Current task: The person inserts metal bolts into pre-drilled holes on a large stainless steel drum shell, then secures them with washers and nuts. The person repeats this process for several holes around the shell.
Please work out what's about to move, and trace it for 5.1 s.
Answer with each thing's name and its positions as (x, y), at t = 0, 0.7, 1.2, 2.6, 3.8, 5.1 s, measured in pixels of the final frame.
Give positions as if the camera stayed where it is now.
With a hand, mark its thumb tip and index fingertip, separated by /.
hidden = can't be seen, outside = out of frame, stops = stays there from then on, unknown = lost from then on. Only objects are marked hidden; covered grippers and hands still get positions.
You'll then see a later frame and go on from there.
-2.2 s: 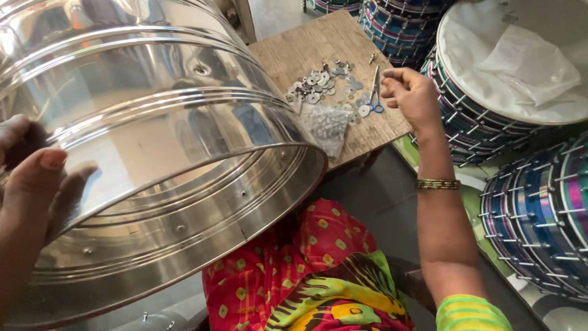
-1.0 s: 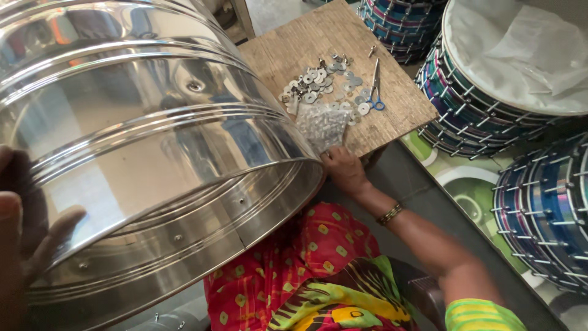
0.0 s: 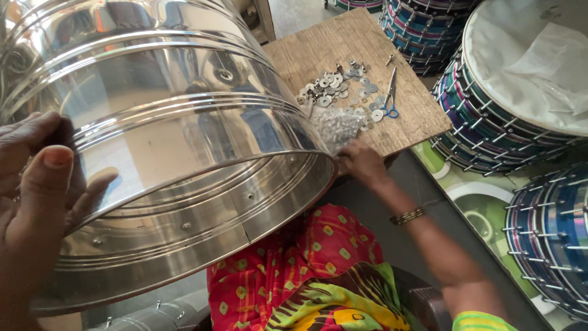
stainless steel drum shell: (165, 143) (150, 140) (160, 144) (138, 147) stops
metal lug bolt: hidden hidden hidden hidden (234, 242) (195, 236)
left hand: (62, 152)/(59, 121) (58, 151)/(33, 122) (74, 155)/(50, 125) (47, 311)/outside (231, 254)/(233, 237) (196, 244)/(188, 243)
right hand: (341, 158)/(342, 154) (334, 162)/(335, 154) (333, 165)/(336, 152) (331, 165)/(339, 148) (238, 232)/(247, 243) (212, 229)/(211, 224)

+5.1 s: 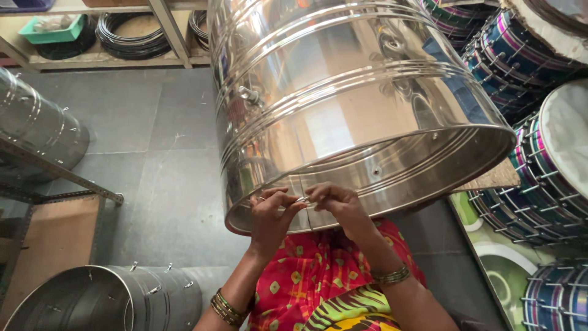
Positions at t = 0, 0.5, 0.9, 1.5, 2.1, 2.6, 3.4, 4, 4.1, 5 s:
metal lug bolt: (300, 200) (302, 203) (303, 203) (299, 200) (285, 192) (291, 205) hidden hidden hidden (300, 194)
left hand: (304, 206)/(295, 203) (302, 208)/(294, 205) (303, 207)/(296, 204) (298, 202)/(291, 200) (285, 197)/(277, 196) (290, 211)/(283, 207) (265, 218)/(257, 218) (270, 210)/(261, 205) (278, 206)/(268, 197) (299, 196)/(296, 191)
right hand: (317, 198)/(313, 194) (318, 194)/(311, 195) (315, 193)/(307, 198) (325, 197)/(318, 191) (456, 196)/(454, 211) (469, 153)/(467, 154) (444, 136)/(446, 141) (460, 146)/(462, 147) (467, 169)/(465, 166) (313, 196)/(309, 190)

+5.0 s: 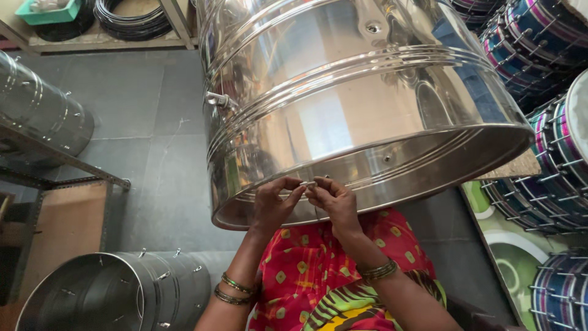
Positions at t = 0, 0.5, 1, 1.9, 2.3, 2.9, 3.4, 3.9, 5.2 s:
left hand: (302, 187)/(300, 182) (307, 190)/(301, 187) (304, 191)/(298, 194) (304, 189)/(304, 193) (299, 188)/(301, 194) (301, 192)/(296, 192) (300, 197)/(297, 199) (300, 194)/(294, 194) (302, 195)/(302, 194)

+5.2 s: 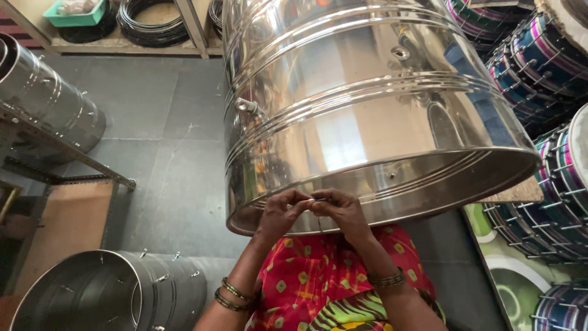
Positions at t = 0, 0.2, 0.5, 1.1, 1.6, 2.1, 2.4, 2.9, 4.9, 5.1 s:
metal lug bolt: (313, 200) (313, 198) (315, 193) (287, 180) (338, 47) (327, 59) (332, 51) (339, 40) hidden hidden
left hand: (310, 203)/(310, 202) (308, 202)/(310, 201) (309, 197)/(311, 197) (286, 206)/(285, 192) (349, 46)/(337, 38) (334, 41)/(336, 41) (355, 38)/(351, 32) (362, 49)/(339, 37) unknown
right hand: (318, 205)/(314, 196) (318, 202)/(314, 192) (325, 190)/(318, 182) (507, 186)/(510, 185) (463, 100)/(466, 92) (449, 110)/(458, 98) (457, 111)/(464, 100) (421, 185)/(419, 173) (461, 139)/(468, 138) (473, 138)/(469, 138)

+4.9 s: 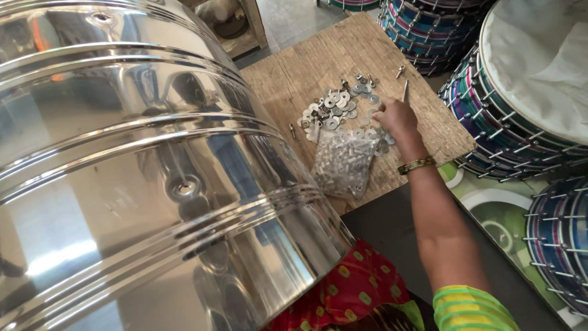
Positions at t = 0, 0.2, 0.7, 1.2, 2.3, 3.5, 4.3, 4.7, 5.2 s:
stainless steel drum shell: hidden hidden (122, 234) (117, 230) (117, 221) (126, 209) stops
large flat metal washer: (377, 114) (381, 118) (399, 166) (258, 274) hidden hidden hidden hidden hidden
right hand: (373, 116)/(380, 111) (380, 115)/(378, 115) (414, 158)/(407, 157) (268, 275)/(258, 263) (130, 194)/(130, 169) (105, 203)/(99, 175) (200, 143)/(189, 120) (200, 148)/(183, 124) (192, 177)/(184, 163)

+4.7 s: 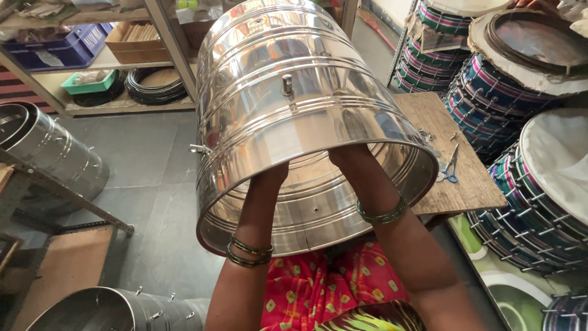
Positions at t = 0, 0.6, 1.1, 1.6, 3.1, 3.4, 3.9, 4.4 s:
left hand: (286, 139)/(282, 126) (286, 142)/(281, 129) (286, 139)/(281, 125) (282, 136)/(277, 121) (289, 133)/(283, 118) (286, 132)/(281, 116) (282, 131)/(275, 116) (278, 130)/(273, 116)
right hand: (326, 124)/(326, 105) (322, 136)/(320, 127) (323, 136)/(323, 127) (324, 123)/(327, 111) (351, 109)/(336, 104) (344, 111)/(333, 106) (320, 125)/(324, 109) (340, 109)/(327, 105)

